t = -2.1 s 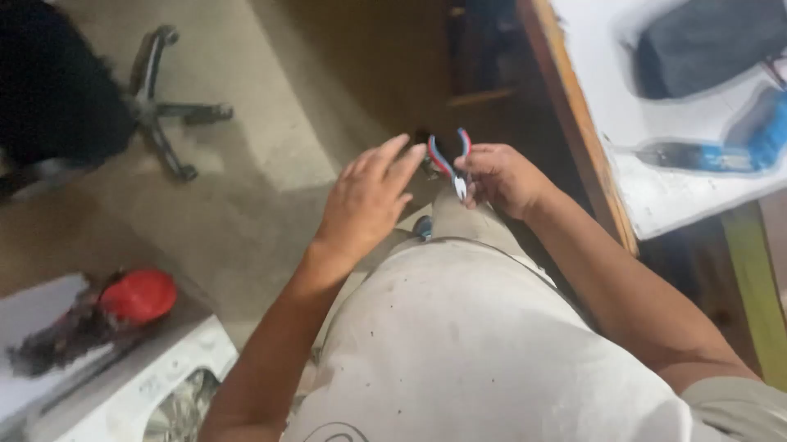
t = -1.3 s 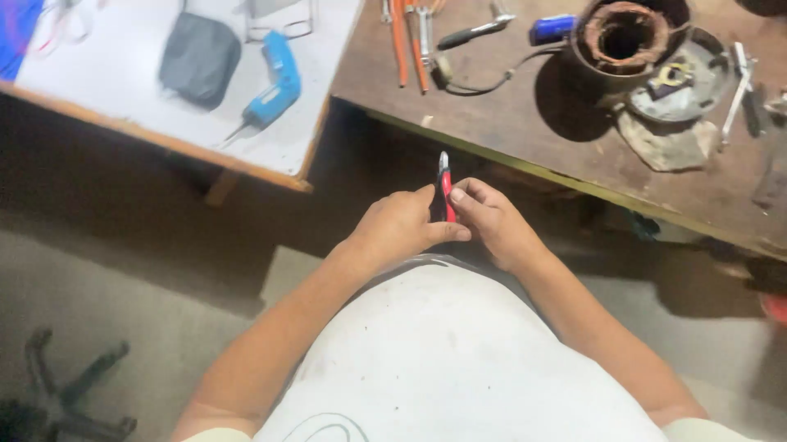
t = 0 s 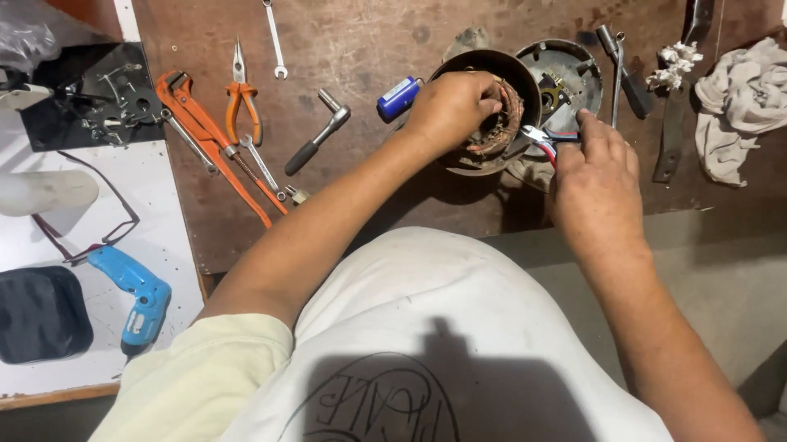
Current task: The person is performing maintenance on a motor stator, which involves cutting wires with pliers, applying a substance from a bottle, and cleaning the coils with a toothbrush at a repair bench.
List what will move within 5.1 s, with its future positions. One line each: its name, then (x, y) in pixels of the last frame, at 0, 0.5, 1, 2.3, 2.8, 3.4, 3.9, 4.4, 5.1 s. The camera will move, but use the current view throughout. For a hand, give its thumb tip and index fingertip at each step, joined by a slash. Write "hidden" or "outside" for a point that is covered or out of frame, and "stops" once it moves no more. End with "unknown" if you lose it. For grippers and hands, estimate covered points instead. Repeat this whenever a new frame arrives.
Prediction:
red and blue handled cutting pliers: (548, 141) (529, 116) (514, 123) (566, 133) (541, 204) (562, 131) (572, 125) (553, 118) (562, 115)
left hand: (496, 105)/(485, 103) (499, 106)/(489, 112) (498, 103)/(482, 110) (421, 85)/(422, 95) (266, 321)/(263, 328) (410, 129)/(405, 117) (423, 100)/(418, 93) (449, 97)/(438, 93) (419, 92)/(418, 78)
right hand: (564, 174)/(569, 154) (559, 156)/(555, 131) (501, 148)/(553, 130) (556, 151)/(587, 166) (540, 204)/(531, 208) (551, 142)/(577, 162) (562, 138)/(572, 150) (547, 135)/(580, 145) (554, 131)/(593, 143)

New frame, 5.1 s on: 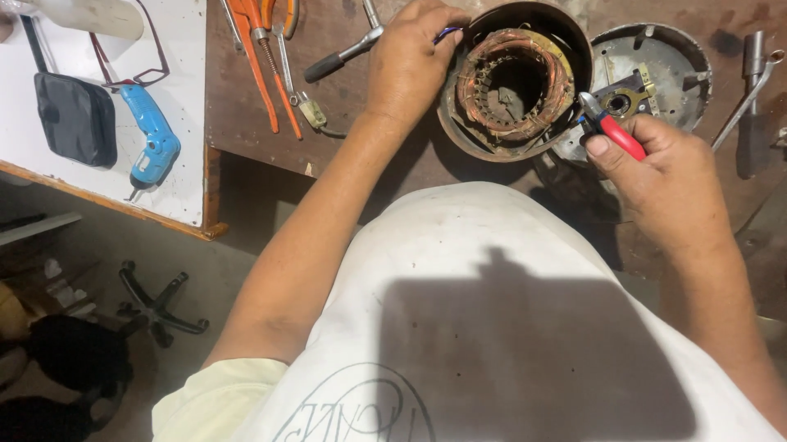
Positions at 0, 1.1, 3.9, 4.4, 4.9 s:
red and blue handled cutting pliers: (610, 126) (499, 35) hidden hidden hidden
right hand: (591, 143)/(629, 176) (566, 39)/(560, 49) unknown

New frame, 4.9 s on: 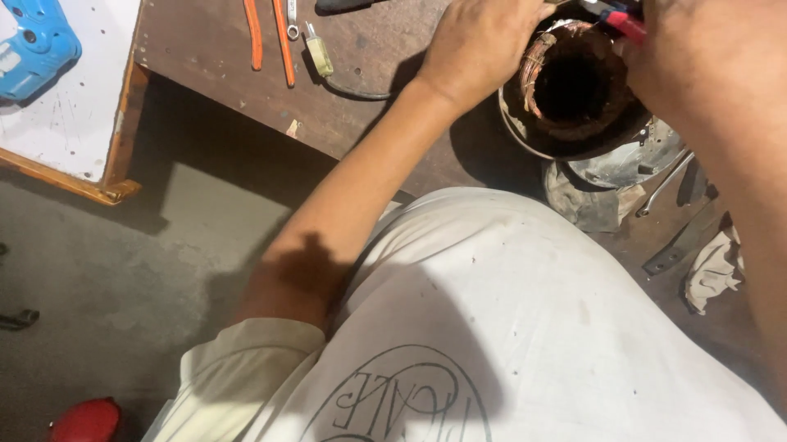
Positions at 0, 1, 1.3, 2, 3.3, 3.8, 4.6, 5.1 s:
red and blue handled cutting pliers: hidden (647, 41) (632, 31) (637, 27) (617, 19) (635, 28) (652, 104) (529, 299)

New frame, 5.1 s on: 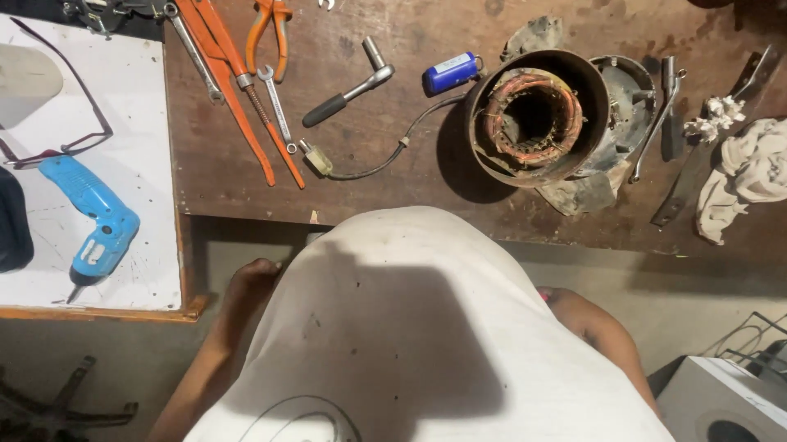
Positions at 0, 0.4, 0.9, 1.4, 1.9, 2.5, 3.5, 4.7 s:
red and blue handled cutting pliers: (544, 295) (580, 219) (577, 196) (584, 192) (604, 179) (580, 162) (561, 154) (571, 132)
left hand: (274, 278)/(266, 281) (339, 240)/(335, 247) (563, 149)/(561, 134) (571, 123)/(583, 115) (617, 192)/(603, 185) (590, 185)/(579, 177) (570, 164)/(544, 170) (550, 154)/(551, 153)
right hand: (534, 309)/(527, 296) (569, 229)/(570, 231) (568, 210)/(579, 216) (575, 205)/(576, 208) (607, 208)/(587, 168) (581, 217)/(568, 161) (600, 208)/(557, 186) (627, 183)/(580, 166)

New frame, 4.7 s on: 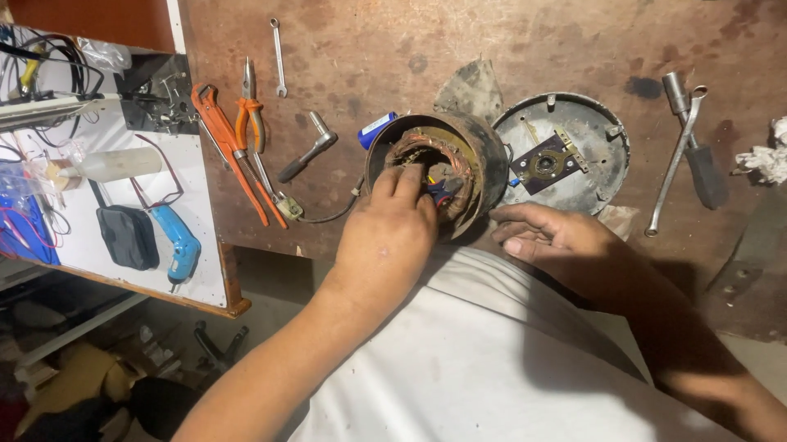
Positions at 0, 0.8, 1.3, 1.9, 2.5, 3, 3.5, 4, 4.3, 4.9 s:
red and blue handled cutting pliers: (440, 190) (428, 220) (415, 291) (438, 255) (611, 252) (592, 229) (589, 229) (570, 241) (531, 272) (461, 329)
left hand: (413, 214)/(415, 212) (452, 237)/(430, 235) (445, 287)/(475, 258) (330, 197)/(347, 184) (287, 106)/(292, 93) (315, 69)/(310, 50) (315, 66)/(309, 44) (297, 89)/(289, 65) (299, 305)/(297, 295) (323, 387)/(333, 386)
right hand: (509, 248)/(490, 221) (503, 255)/(482, 224) (469, 278)/(471, 227) (484, 257)/(496, 238) (627, 252)/(637, 265) (609, 231)/(636, 244) (604, 230)/(630, 243) (598, 226)/(623, 230) (540, 218)/(565, 200) (327, 274)/(341, 257)

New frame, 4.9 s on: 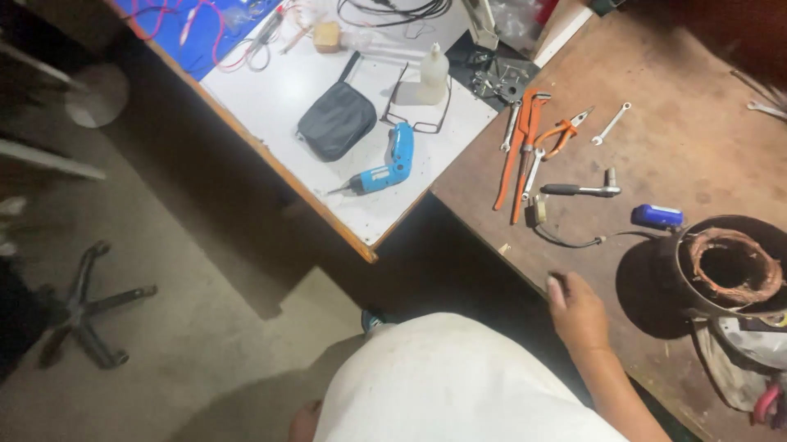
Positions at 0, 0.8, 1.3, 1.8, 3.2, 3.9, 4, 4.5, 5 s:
translucent plastic squeeze bottle: (432, 77) (446, 70) (277, 185) (168, 224) (79, 277) (215, 248) (247, 243) (481, 250) (646, 240)
pink and white toothbrush: (188, 27) (188, 27) (188, 27) (188, 27) (198, 7) (354, 192) (407, 221) (628, 304) (744, 262)
left hand: (318, 406)/(321, 413) (267, 268)/(274, 265) (290, 201)/(259, 168) (168, 240)/(152, 210) (101, 258)/(55, 259) (207, 262)/(200, 225) (237, 260)/(239, 222) (475, 279)/(483, 229) (641, 254)/(637, 220)
right hand: (554, 289)/(556, 284) (427, 76)/(446, 53) (246, 178)/(247, 146) (137, 190)/(144, 187) (212, 22)/(218, 25) (359, 207)/(371, 213) (409, 241)/(420, 244) (624, 327)/(635, 322) (748, 289)/(759, 284)

